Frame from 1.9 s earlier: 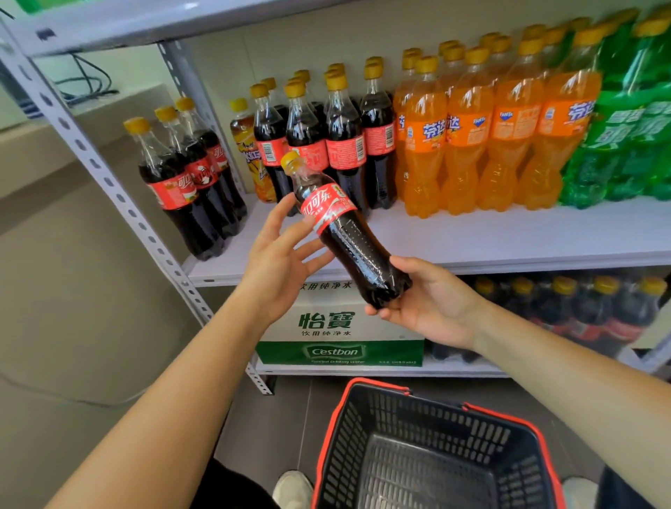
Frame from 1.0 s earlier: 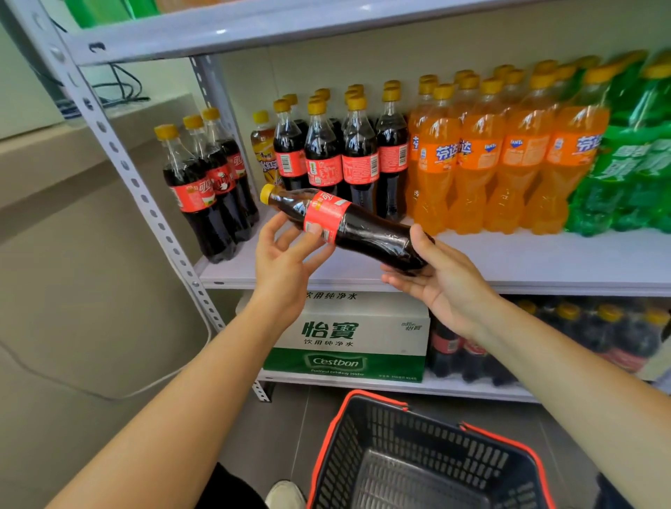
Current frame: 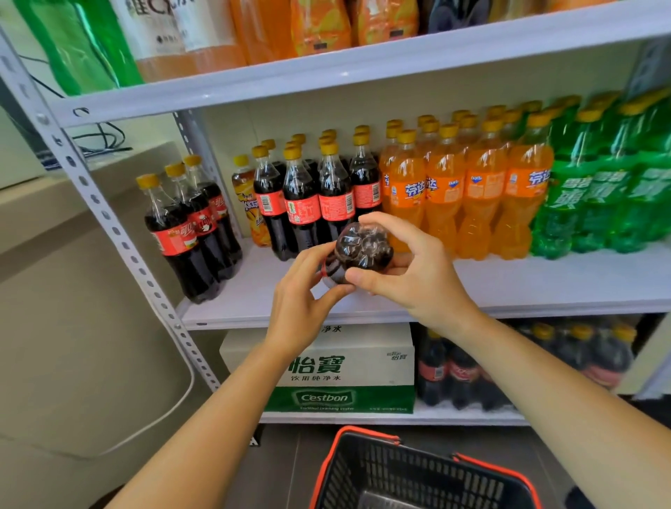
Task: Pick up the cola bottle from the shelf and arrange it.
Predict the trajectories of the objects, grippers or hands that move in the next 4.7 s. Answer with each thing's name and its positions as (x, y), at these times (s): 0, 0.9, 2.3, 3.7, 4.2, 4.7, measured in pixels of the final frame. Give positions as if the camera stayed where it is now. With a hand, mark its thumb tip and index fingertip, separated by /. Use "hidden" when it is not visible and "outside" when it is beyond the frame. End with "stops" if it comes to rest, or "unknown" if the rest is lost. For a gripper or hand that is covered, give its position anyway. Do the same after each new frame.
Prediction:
cola bottle with red label and yellow cap: (356, 252) (333, 239) (235, 247) (166, 247) (175, 245) (222, 237)
cola bottle with red and multicolored label: (177, 240) (177, 240) (177, 240) (177, 240) (182, 251) (186, 260)
left hand: (353, 280)/(341, 246) (338, 262)/(324, 235) (261, 285)/(231, 251) (164, 270)/(142, 256) (177, 260)/(185, 254) (184, 269)/(168, 260)
right hand: (348, 270)/(359, 220) (357, 285)/(356, 224) (243, 272)/(233, 230) (177, 280)/(194, 258) (182, 297)/(190, 260) (222, 288)/(234, 253)

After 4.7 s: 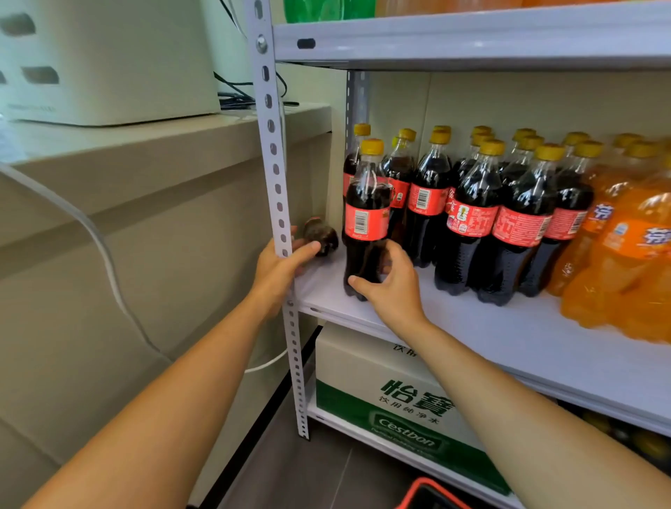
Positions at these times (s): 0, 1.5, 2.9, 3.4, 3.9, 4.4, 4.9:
cola bottle with red label and yellow cap: (366, 224) (327, 212) (330, 205) stops
cola bottle with red and black label: (396, 191) (395, 194) (361, 197) stops
cola bottle with red label and yellow cap: (427, 199) (427, 199) (427, 199) (427, 199) (427, 206) (471, 258) (566, 326)
left hand: (318, 247)/(303, 231) (336, 265)/(308, 224) (338, 255)/(311, 222) (422, 241)/(404, 214) (429, 248)/(410, 228) (458, 311)/(443, 282) (543, 306)/(539, 290)
right hand: (350, 280)/(372, 244) (366, 248)/(390, 255) (383, 259)/(385, 235) (455, 254)/(483, 251) (487, 254)/(498, 255) (484, 288)/(491, 260) (599, 331)/(549, 314)

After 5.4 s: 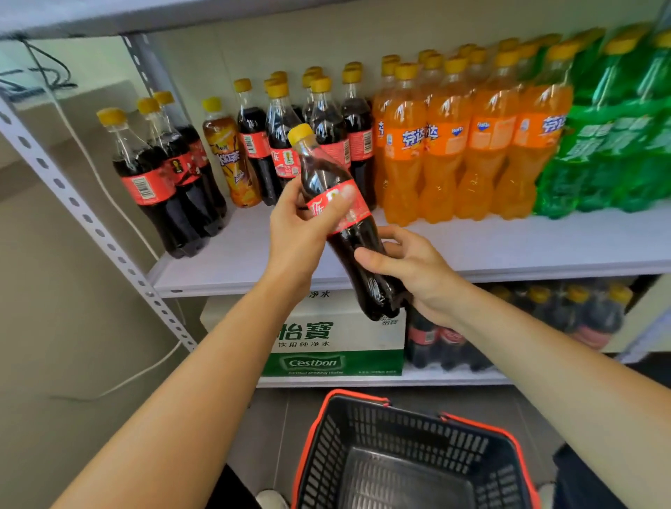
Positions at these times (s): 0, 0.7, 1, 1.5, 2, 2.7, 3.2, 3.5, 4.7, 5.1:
cola bottle with red label and yellow cap: (346, 222) (356, 236) (367, 244) (380, 276) (385, 282) (376, 282) (356, 229) (359, 222) (319, 204) (259, 208)
left hand: (348, 192)/(331, 181) (333, 194)/(334, 179) (349, 209)/(334, 186) (359, 232)/(364, 186) (359, 222)/(356, 198) (351, 225)/(351, 199) (282, 202)/(267, 180) (339, 239)/(320, 195) (307, 209)/(266, 183) (258, 228)/(234, 186)
right hand: (357, 255)/(358, 239) (373, 247)/(354, 251) (358, 266)/(348, 248) (370, 315)/(368, 260) (368, 319)/(384, 265) (371, 313)/(368, 272) (391, 268)/(407, 218) (374, 241)/(391, 189) (358, 251)/(354, 225) (263, 275)/(263, 236)

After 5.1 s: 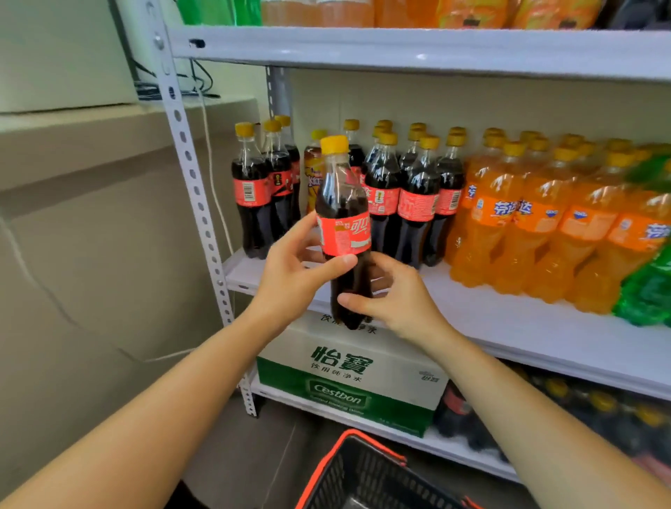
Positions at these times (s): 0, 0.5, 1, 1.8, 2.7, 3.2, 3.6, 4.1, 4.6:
cola bottle with red and multicolored label: hidden (217, 380) (217, 380) (226, 390) (242, 389) (236, 392) (215, 430) (219, 452) (244, 365)
cola bottle with red label and yellow cap: (345, 235) (259, 213) (233, 204) stops
left hand: (352, 256)/(341, 214) (211, 241)/(187, 221) (210, 252)/(199, 220) (225, 400)/(225, 385) (241, 411)/(238, 374) (244, 420)/(221, 411) (224, 441)/(203, 453) (215, 483)/(208, 487) (258, 476)/(235, 422)
right hand: (339, 298)/(346, 263) (257, 266)/(272, 236) (229, 252)/(253, 239) (265, 383)/(270, 335) (272, 378)/(265, 333) (273, 380)/(263, 333) (272, 396)/(266, 339) (238, 422)/(259, 414) (232, 364)/(260, 308)

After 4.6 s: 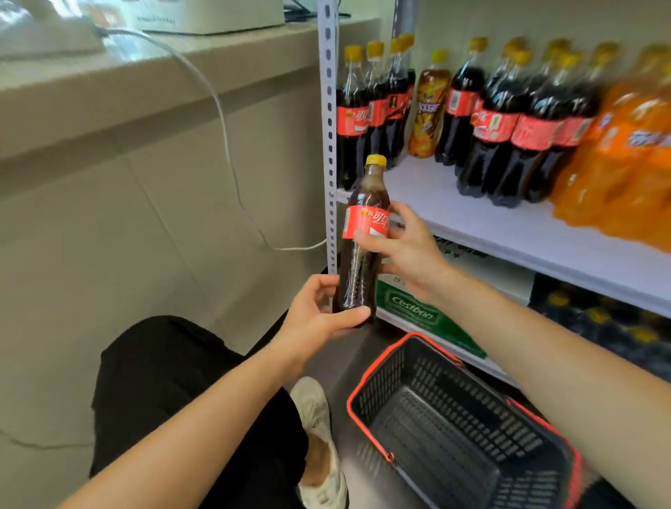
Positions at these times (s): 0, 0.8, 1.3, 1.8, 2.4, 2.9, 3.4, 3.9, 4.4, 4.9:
cola bottle with red and multicolored label: (363, 241) (411, 125) (394, 125) (388, 123) stops
cola bottle with red label and yellow cap: (460, 103) (460, 103) (460, 103) (460, 103) (457, 111) (449, 116) (452, 137) (496, 184) (508, 198) (503, 190)
left hand: (368, 313)/(348, 285) (344, 165)/(327, 139) (343, 163)/(326, 139) (354, 162)/(332, 140) (476, 78)/(461, 54) (474, 87)/(458, 70) (490, 98)/(469, 67) (515, 124)/(516, 114) (542, 175)/(531, 130) (531, 169)/(514, 157)
right hand: (355, 239)/(374, 206) (397, 138)/(420, 107) (388, 171)/(409, 135) (415, 170)/(427, 143) (511, 89)/(522, 42) (508, 97)/(522, 50) (517, 93)/(522, 46) (501, 218)/(527, 183) (524, 228)/(527, 214) (548, 238)/(562, 218)

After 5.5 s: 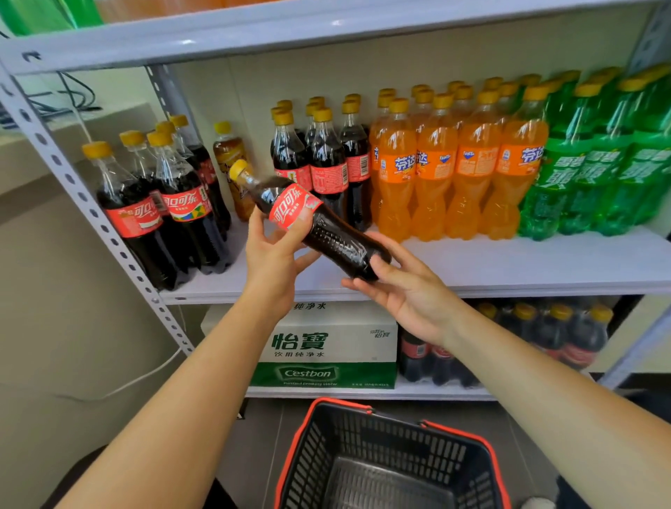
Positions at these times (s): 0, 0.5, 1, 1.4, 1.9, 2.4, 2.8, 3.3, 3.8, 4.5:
cola bottle with red label and yellow cap: (312, 222) (319, 234) (312, 232) (335, 228) (378, 251) (356, 282) (351, 285) (349, 275) (295, 234) (233, 208)
left hand: (310, 214)/(283, 194) (296, 212)/(306, 223) (292, 212)/(295, 215) (349, 234)/(317, 188) (363, 239)/(351, 200) (308, 188)/(326, 177) (303, 206)/(309, 183) (291, 249)/(295, 221) (301, 294)/(290, 259) (230, 250)/(228, 229)
right hand: (372, 256)/(360, 238) (380, 242)/(368, 224) (374, 264)/(375, 231) (372, 240)/(375, 213) (367, 232)/(367, 202) (325, 248)/(320, 219) (325, 238)/(314, 227) (330, 229)/(322, 215) (288, 191)/(293, 169) (254, 270)/(259, 234)

